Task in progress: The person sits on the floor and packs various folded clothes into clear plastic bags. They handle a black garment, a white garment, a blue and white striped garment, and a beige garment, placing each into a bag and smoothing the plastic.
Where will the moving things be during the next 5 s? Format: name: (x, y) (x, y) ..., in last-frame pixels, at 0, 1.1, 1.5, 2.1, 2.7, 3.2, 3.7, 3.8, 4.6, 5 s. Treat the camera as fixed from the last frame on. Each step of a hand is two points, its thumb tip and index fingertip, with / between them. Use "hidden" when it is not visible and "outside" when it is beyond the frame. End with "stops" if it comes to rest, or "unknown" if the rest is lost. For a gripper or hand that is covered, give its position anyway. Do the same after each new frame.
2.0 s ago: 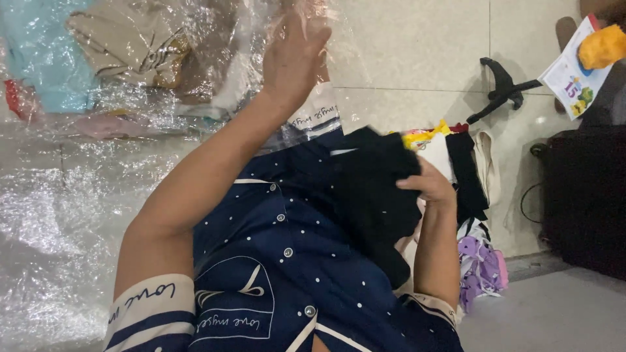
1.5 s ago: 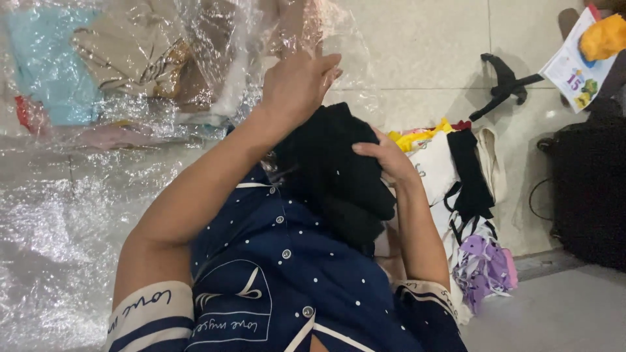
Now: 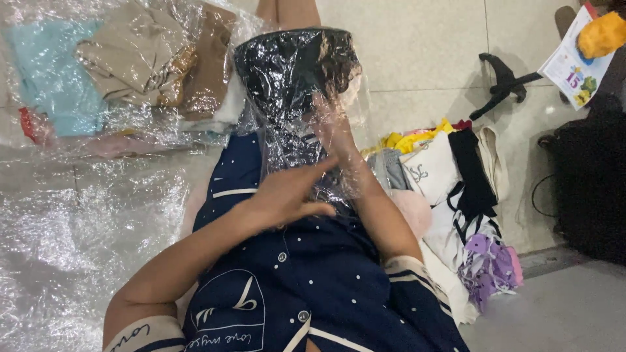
black garment: (291, 70) (312, 73) (312, 74) (317, 70) (348, 55) (313, 106) (300, 103) (297, 107) (300, 118) (304, 118)
clear plastic bag: (301, 117) (311, 128) (312, 130) (315, 122) (335, 106) (320, 161) (297, 152) (294, 154) (308, 91) (308, 96)
left hand: (332, 214)/(336, 159) (284, 114)/(268, 118) (277, 118)/(274, 123) (250, 84)/(247, 86) (256, 46)/(250, 45) (197, 85)/(190, 85) (215, 106)/(205, 51) (209, 105)/(213, 63) (198, 80)/(205, 87) (213, 100)/(215, 89)
right hand: (316, 100)/(326, 91) (362, 112)/(362, 116) (360, 117)/(358, 119) (385, 117)/(385, 118) (445, 70)/(443, 73) (412, 101)/(414, 86) (385, 119)/(376, 108) (387, 120)/(381, 114) (396, 102)/(428, 60) (399, 82)/(395, 81)

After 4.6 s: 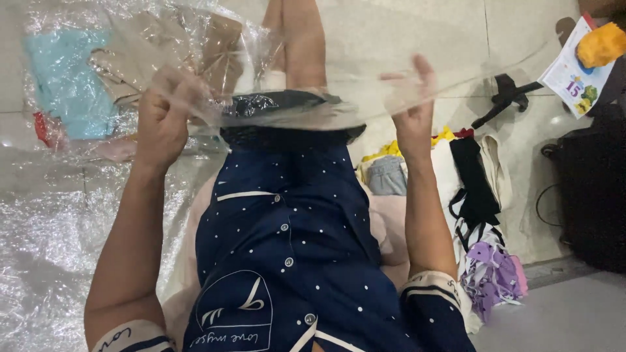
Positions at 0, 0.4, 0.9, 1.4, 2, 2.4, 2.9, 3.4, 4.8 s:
black garment: (291, 119) (297, 120) (295, 120) (307, 118) (308, 123) (304, 131) (313, 144) (291, 139) (296, 145)
clear plastic bag: (298, 93) (300, 98) (297, 94) (308, 71) (324, 85) (327, 95) (327, 125) (305, 135) (296, 141)
left hand: (191, 86)/(197, 92) (205, 104)/(207, 94) (190, 68)/(199, 71) (228, 72)/(221, 57) (230, 81)/(228, 77) (245, 100)/(239, 89) (241, 128)/(239, 128) (198, 135)/(195, 133) (288, 138)/(284, 107)
right hand: (387, 101)/(417, 59) (390, 81)/(387, 80) (401, 74)/(393, 74) (410, 73)/(398, 76) (454, 53)/(472, 27) (509, 15)/outside unknown

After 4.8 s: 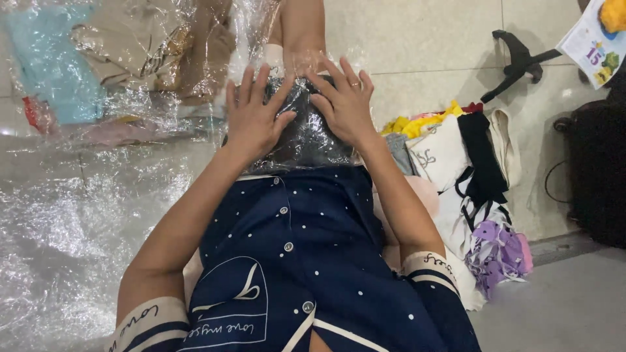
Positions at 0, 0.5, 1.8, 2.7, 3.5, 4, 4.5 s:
black garment: (301, 122) (312, 115) (356, 50) stops
clear plastic bag: (301, 117) (310, 120) (360, 57) stops
black garment: (481, 156) (481, 156) (481, 156) (472, 118) (288, 93) (328, 104) (325, 109)
left hand: (293, 113)/(288, 79) (285, 114)/(280, 82) (312, 150)/(318, 134) (323, 147)/(329, 132) (293, 130)/(295, 106) (291, 81)/(305, 59) (286, 87)/(303, 57)
right hand: (314, 98)/(309, 74) (348, 96)/(354, 88) (381, 114)/(386, 97) (498, 127)/(494, 110) (287, 135)/(297, 112) (384, 81)/(363, 76) (379, 97)/(372, 87)

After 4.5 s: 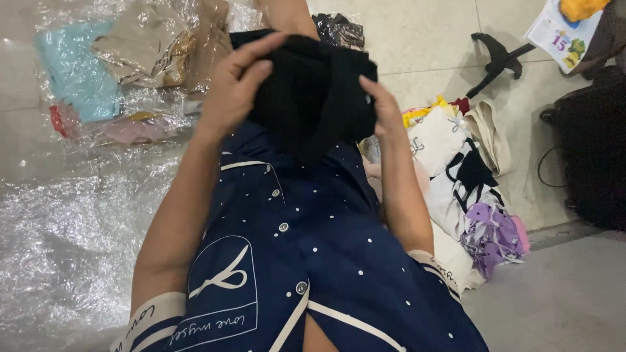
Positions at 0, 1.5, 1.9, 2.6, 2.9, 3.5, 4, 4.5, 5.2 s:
black garment: (308, 93) (270, 109) (271, 107) (274, 107) (276, 109) (279, 107) (303, 93) (296, 106) (302, 129)
left hand: (269, 72)/(281, 43) (221, 77)/(229, 51) (230, 72)/(226, 69) (236, 126)/(224, 106) (233, 137)/(219, 134) (230, 107)/(224, 113) (304, 91)/(285, 68) (146, 218)/(109, 231) (50, 231)/(47, 232)
right hand: (362, 83)/(355, 75) (316, 131)/(318, 119) (318, 133)/(315, 120) (321, 113)/(318, 102) (324, 113)/(319, 100) (333, 89)/(338, 91) (336, 96)/(331, 90) (339, 98)/(336, 88) (336, 102)/(337, 87)

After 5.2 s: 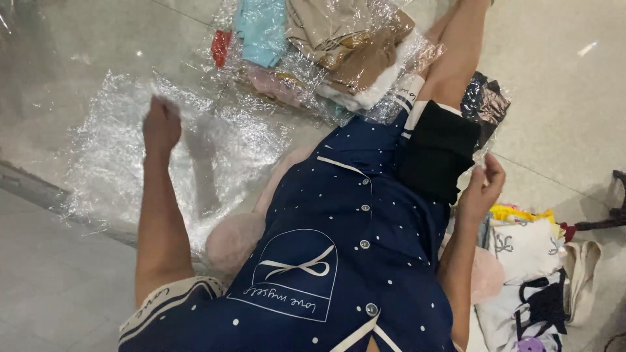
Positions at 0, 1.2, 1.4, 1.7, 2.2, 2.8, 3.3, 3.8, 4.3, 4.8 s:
black garment: (437, 152) (437, 152) (437, 152) (437, 152) (437, 152) (437, 152) (437, 152) (437, 160) (452, 176) (452, 116)
clear plastic bag: (176, 156) (475, 100) (484, 101) (478, 94) (517, 87) (482, 86) (481, 116) (483, 113) (482, 94) (476, 110)
left hand: (176, 112)/(172, 110) (440, 166)/(459, 123) (442, 147)/(464, 120) (479, 132)/(479, 133) (506, 142)/(524, 128) (426, 166)/(428, 166) (453, 89)/(462, 84) (473, 80)/(492, 68) (490, 106)/(510, 92) (511, 157)/(533, 142)
right hand: (476, 167)/(487, 155) (478, 144)/(469, 128) (478, 146)/(472, 125) (455, 142)/(477, 124) (484, 131)/(488, 110) (500, 105)/(492, 86) (501, 139)/(525, 115) (462, 159)/(477, 158) (484, 191)/(479, 179) (456, 138)/(459, 128)

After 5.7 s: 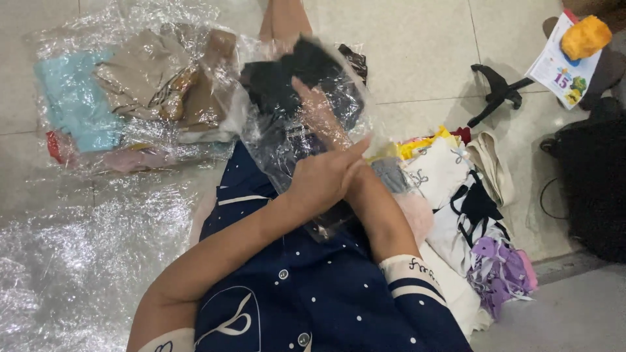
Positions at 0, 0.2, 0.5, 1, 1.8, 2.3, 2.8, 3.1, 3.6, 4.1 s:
black garment: (295, 86) (284, 86) (291, 76) (292, 72) (298, 137) (296, 152) (294, 143) (295, 142) (299, 135) (300, 124)
clear plastic bag: (298, 122) (308, 126) (309, 128) (310, 131) (293, 141) (294, 157) (294, 143) (295, 142) (297, 136) (300, 129)
left hand: (361, 169)/(362, 148) (335, 170)/(316, 160) (243, 145)/(233, 145) (248, 138)/(253, 141) (219, 188)/(225, 186) (224, 173)/(220, 179) (302, 157)/(293, 117) (302, 155)/(292, 120) (303, 147)/(291, 118) (288, 148)/(277, 116)
right hand: (284, 82)/(291, 88) (305, 132)/(317, 116) (437, 147)/(418, 144) (365, 92)/(365, 92) (371, 171)/(369, 175) (361, 167)/(364, 169) (304, 134)/(306, 110) (304, 136)/(306, 112) (312, 134)/(321, 108) (333, 140)/(339, 135)

